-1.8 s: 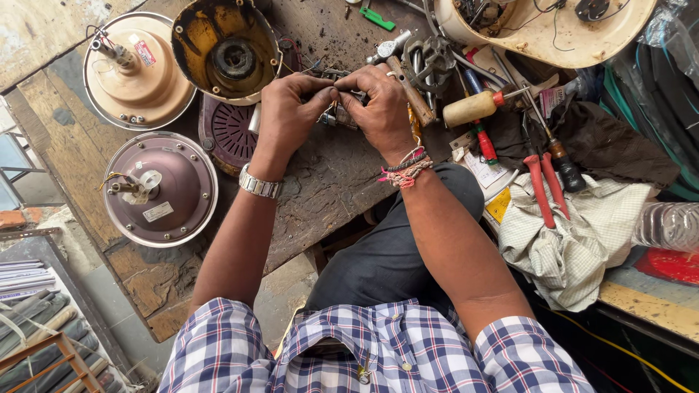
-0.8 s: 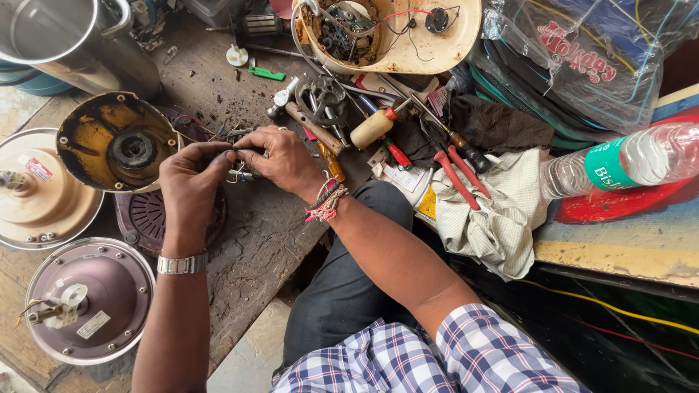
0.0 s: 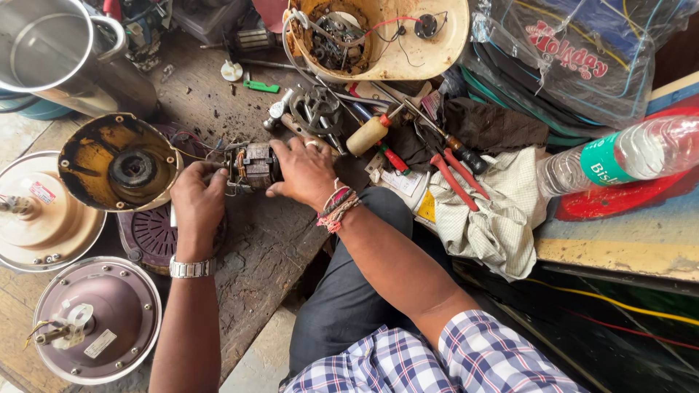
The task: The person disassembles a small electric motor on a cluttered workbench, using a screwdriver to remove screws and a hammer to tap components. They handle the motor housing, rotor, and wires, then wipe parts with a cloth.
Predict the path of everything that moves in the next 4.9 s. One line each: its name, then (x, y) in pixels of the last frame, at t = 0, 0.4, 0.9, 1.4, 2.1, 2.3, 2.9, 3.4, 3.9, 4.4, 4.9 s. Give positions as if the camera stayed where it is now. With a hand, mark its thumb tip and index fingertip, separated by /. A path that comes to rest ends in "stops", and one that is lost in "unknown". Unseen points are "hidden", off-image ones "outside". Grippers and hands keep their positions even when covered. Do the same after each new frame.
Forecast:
left hand: (222, 168)/(219, 167) (231, 186)/(225, 183) (251, 193)/(253, 183) (243, 197)/(246, 191) (251, 198)/(251, 192) (250, 195)/(245, 195) (236, 195)/(246, 189) (247, 195)/(244, 188) (241, 195)/(236, 187) (241, 193)/(234, 188) (239, 189)/(234, 181)
right hand: (268, 196)/(275, 142) (286, 169)/(251, 135) (290, 164)/(251, 132) (287, 167)/(248, 136) (286, 166)/(248, 134) (286, 165)/(248, 133) (292, 171)/(253, 136) (283, 168)/(248, 133) stops

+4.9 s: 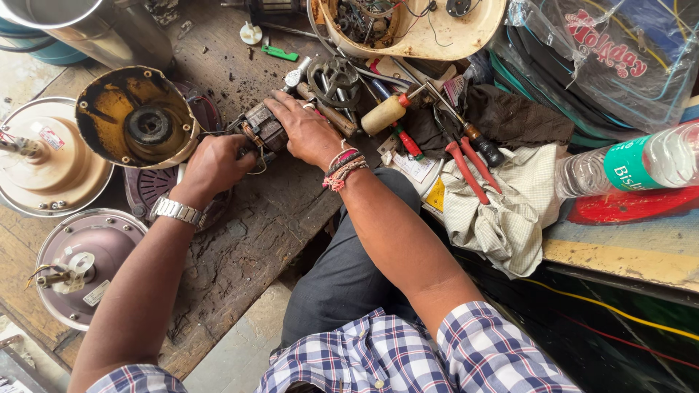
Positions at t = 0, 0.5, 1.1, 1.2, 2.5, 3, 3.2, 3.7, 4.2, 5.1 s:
oil bottle with red cap: (384, 115) (384, 115) (384, 115) (384, 115) (384, 115) (393, 112) (395, 111) (374, 144) stops
left hand: (252, 155)/(248, 147) (254, 157)/(251, 144) (252, 153)/(252, 146) (254, 152)/(254, 143) (253, 143)/(245, 134) (260, 149)/(235, 137) (277, 157)/(243, 143) (283, 161)/(245, 143) (280, 162)/(244, 143) (280, 164)/(240, 146)
right hand: (295, 136)/(266, 99) (297, 136)/(270, 99) (301, 138)/(271, 97) (302, 137)/(272, 95) (446, 111)/(447, 100) (408, 107)/(432, 94) (398, 108)/(422, 94) (378, 159)/(379, 122) (440, 115)/(453, 105) (426, 142)/(431, 131)

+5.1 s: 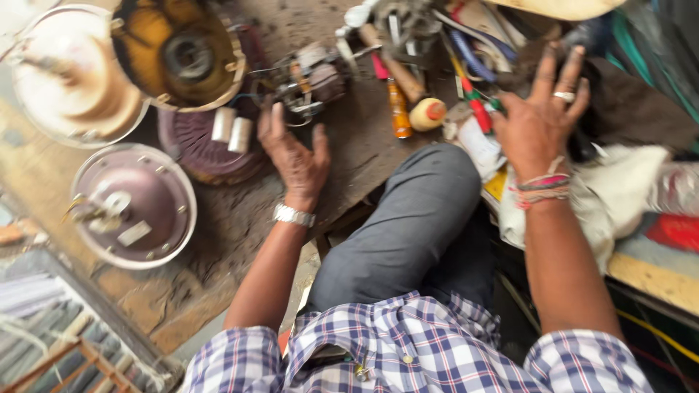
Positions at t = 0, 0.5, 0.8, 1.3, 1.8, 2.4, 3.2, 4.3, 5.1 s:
green-handled screwdriver: (495, 105) (506, 78) (339, 95) (334, 90) (334, 94) (332, 96) (334, 96) stops
dark brown rag: (601, 100) (611, 114) (578, 95) stops
left hand: (318, 127)/(276, 105) (313, 133)/(273, 109) (308, 129)/(274, 104) (305, 125)/(288, 92) (303, 122)/(289, 88) stops
right hand: (491, 117)/(499, 105) (514, 60)/(518, 44) (333, 94)/(340, 81) (331, 87)/(338, 82) (330, 91)/(338, 87) (327, 92)/(335, 88) (329, 91)/(334, 93) (334, 97)/(334, 91) (334, 98)/(334, 96)

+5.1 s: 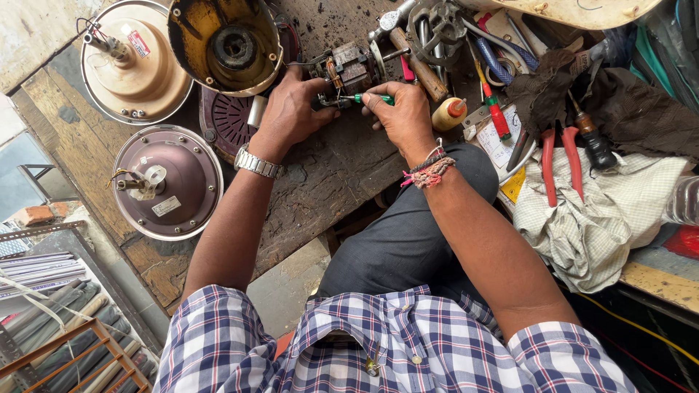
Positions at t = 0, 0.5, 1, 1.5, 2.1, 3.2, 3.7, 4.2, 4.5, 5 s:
small electric motor: (346, 71) (349, 72) (346, 71) (347, 70) (345, 74) (339, 82) (340, 87) (341, 94) stops
green-handled screwdriver: (365, 98) (365, 99) (366, 99) (364, 99) (362, 102) (372, 87) (374, 85) (373, 89) (380, 80) (376, 67)
left hand: (333, 116)/(327, 86) (335, 116)/(329, 85) (334, 115)/(328, 86) (332, 115)/(328, 88) (322, 99)/(323, 83) (319, 102)/(317, 82) (320, 107)/(314, 85) (314, 112)/(322, 95) (319, 117)/(324, 98) (323, 117)/(322, 102)
right hand: (365, 95)/(364, 94) (366, 90)/(373, 98) (364, 97)/(362, 95) (362, 99)/(361, 95) (361, 99)/(359, 97) (371, 87)/(370, 82) (373, 85)/(372, 80) (372, 88)/(372, 81) (379, 81)/(377, 75) (374, 66)/(373, 60)

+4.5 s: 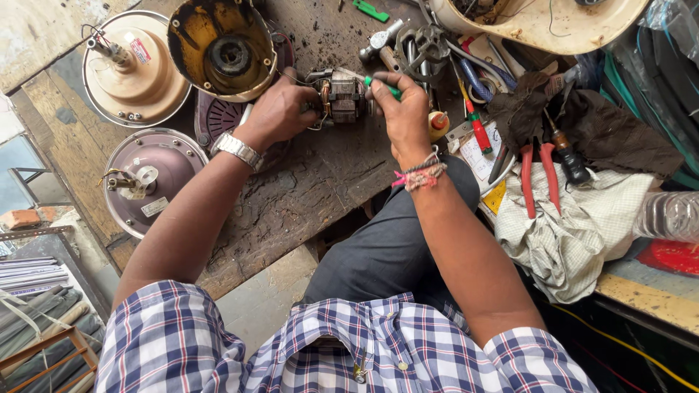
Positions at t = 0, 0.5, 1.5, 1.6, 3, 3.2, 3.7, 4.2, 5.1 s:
green-handled screwdriver: (375, 84) (371, 71) (372, 112) (369, 118) (358, 121) (358, 121) (359, 122) (358, 121) (352, 122)
right hand: (374, 84)/(372, 79) (370, 70)/(369, 65) (372, 107)/(376, 102) (368, 115)/(373, 109) (356, 127)/(361, 119) (357, 128)/(362, 118) (357, 128)/(362, 118) (358, 127)/(360, 117) (355, 114)/(356, 137)

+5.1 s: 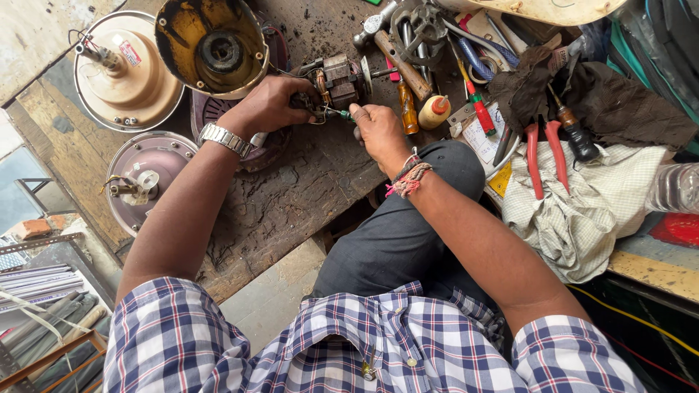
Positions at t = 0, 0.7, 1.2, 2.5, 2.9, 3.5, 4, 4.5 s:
right hand: (350, 106)/(353, 129) (353, 106)/(355, 113) (350, 107)/(352, 115) (351, 107)/(351, 115) (352, 110)/(351, 111) (353, 99)/(356, 121) stops

